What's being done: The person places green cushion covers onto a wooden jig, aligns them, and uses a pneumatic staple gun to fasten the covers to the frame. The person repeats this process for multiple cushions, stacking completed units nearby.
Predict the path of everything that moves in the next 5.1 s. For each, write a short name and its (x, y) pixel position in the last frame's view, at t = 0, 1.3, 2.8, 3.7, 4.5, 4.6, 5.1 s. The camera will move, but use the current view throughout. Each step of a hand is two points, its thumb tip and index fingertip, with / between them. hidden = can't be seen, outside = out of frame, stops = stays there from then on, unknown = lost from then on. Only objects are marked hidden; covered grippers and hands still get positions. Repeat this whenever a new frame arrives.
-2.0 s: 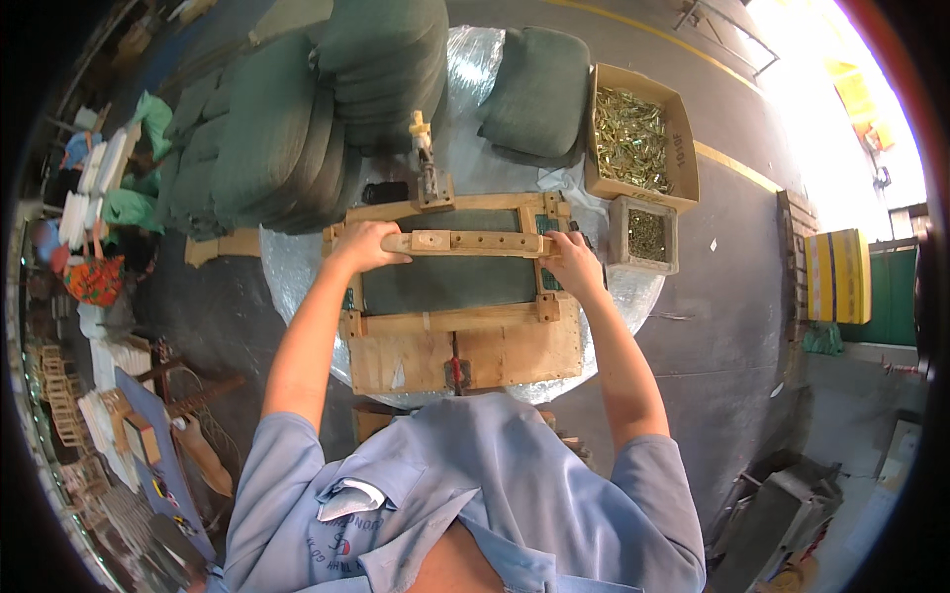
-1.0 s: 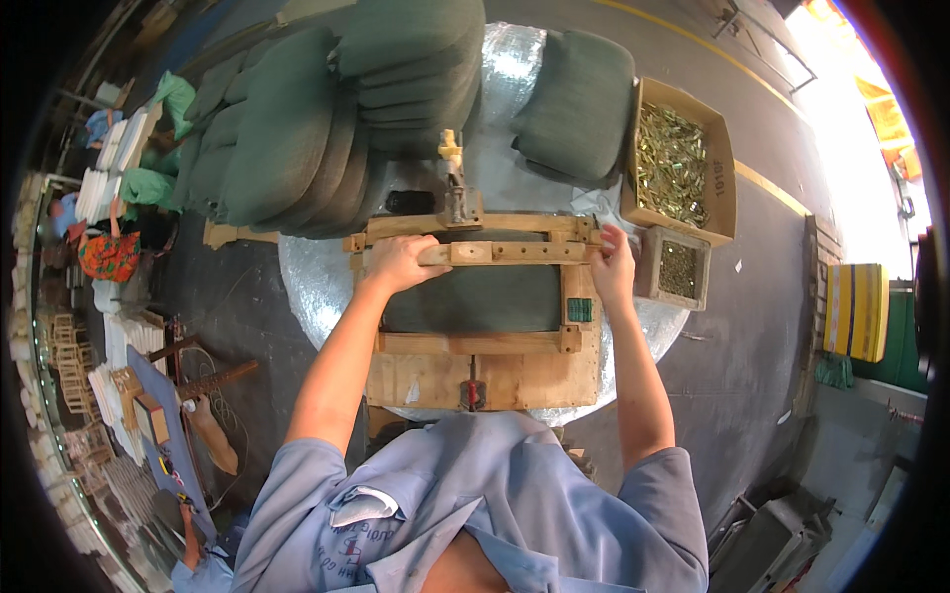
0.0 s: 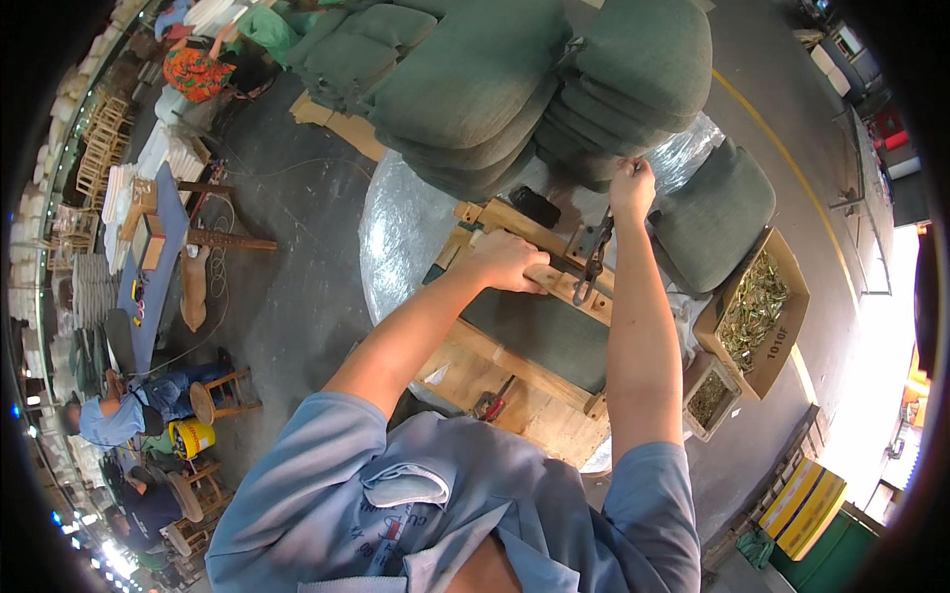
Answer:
left hand: (543, 295)/(535, 269) (545, 289)/(542, 266) (439, 238)/(430, 244) (436, 239)/(429, 248) (443, 233)/(435, 241) (443, 233)/(434, 240) (433, 238)/(420, 238)
right hand: (632, 160)/(627, 165) (624, 178)/(623, 187) (653, 364)/(646, 369) (656, 368)/(648, 376) (663, 362)/(654, 366) (662, 361)/(653, 365) (653, 365)/(649, 368)

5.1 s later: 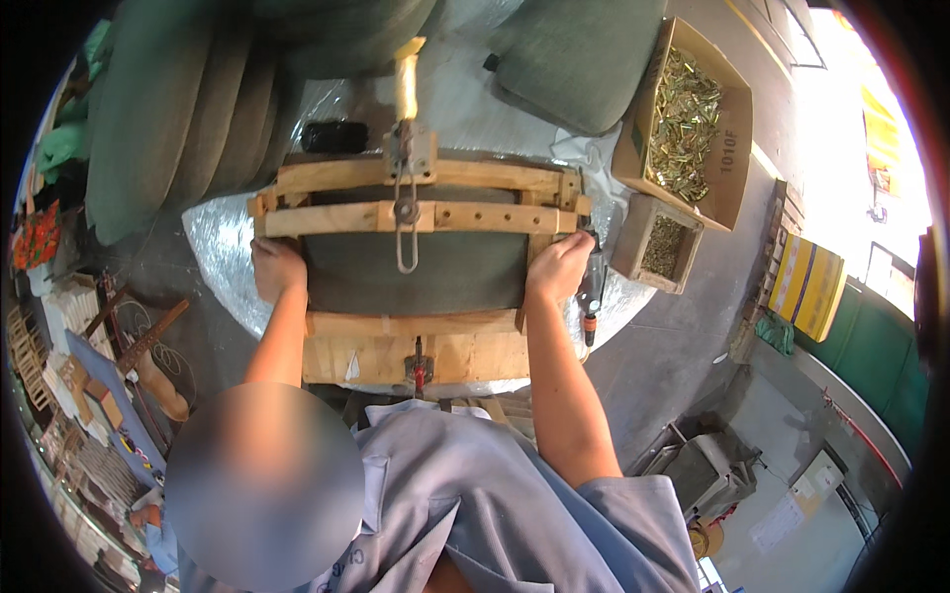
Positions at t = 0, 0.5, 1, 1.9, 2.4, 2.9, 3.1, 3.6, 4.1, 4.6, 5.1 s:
left hand: (262, 238)/(257, 241) (263, 236)/(260, 239) (266, 232)/(267, 236) (264, 233)/(266, 236) (265, 231)/(267, 235) (266, 232)/(270, 236) (272, 233)/(274, 239) (288, 208)/(289, 213) (295, 206)/(295, 210) (321, 190)/(318, 191) (310, 184)/(303, 187)
right hand: (578, 234)/(576, 235) (572, 229)/(569, 231) (662, 169)/(671, 158) (678, 153)/(682, 137) (668, 149)/(671, 141) (661, 143)/(669, 147) (660, 142)/(665, 147) (534, 166)/(549, 136) (438, 237)/(446, 225) (363, 214)/(382, 202) unknown

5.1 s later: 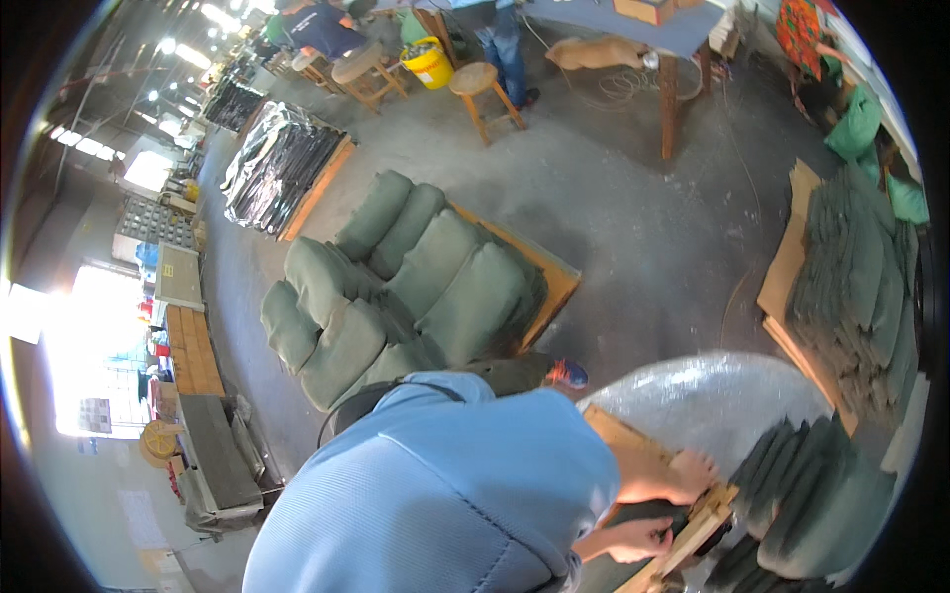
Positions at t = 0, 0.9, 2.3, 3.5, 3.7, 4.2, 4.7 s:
left hand: (703, 489)/(705, 474) (698, 481)/(697, 468) (697, 480)/(694, 470) (704, 467)/(698, 454) (711, 465)/(707, 453) outside outside

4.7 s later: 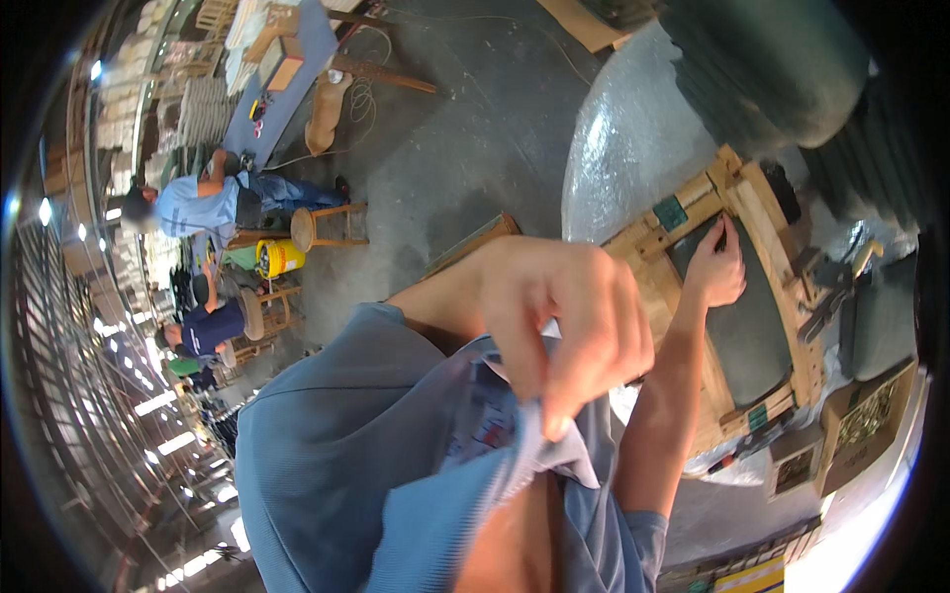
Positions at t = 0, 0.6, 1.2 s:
left hand: (513, 440)/(537, 443) (467, 423)/(513, 408) (666, 322)/(666, 323)

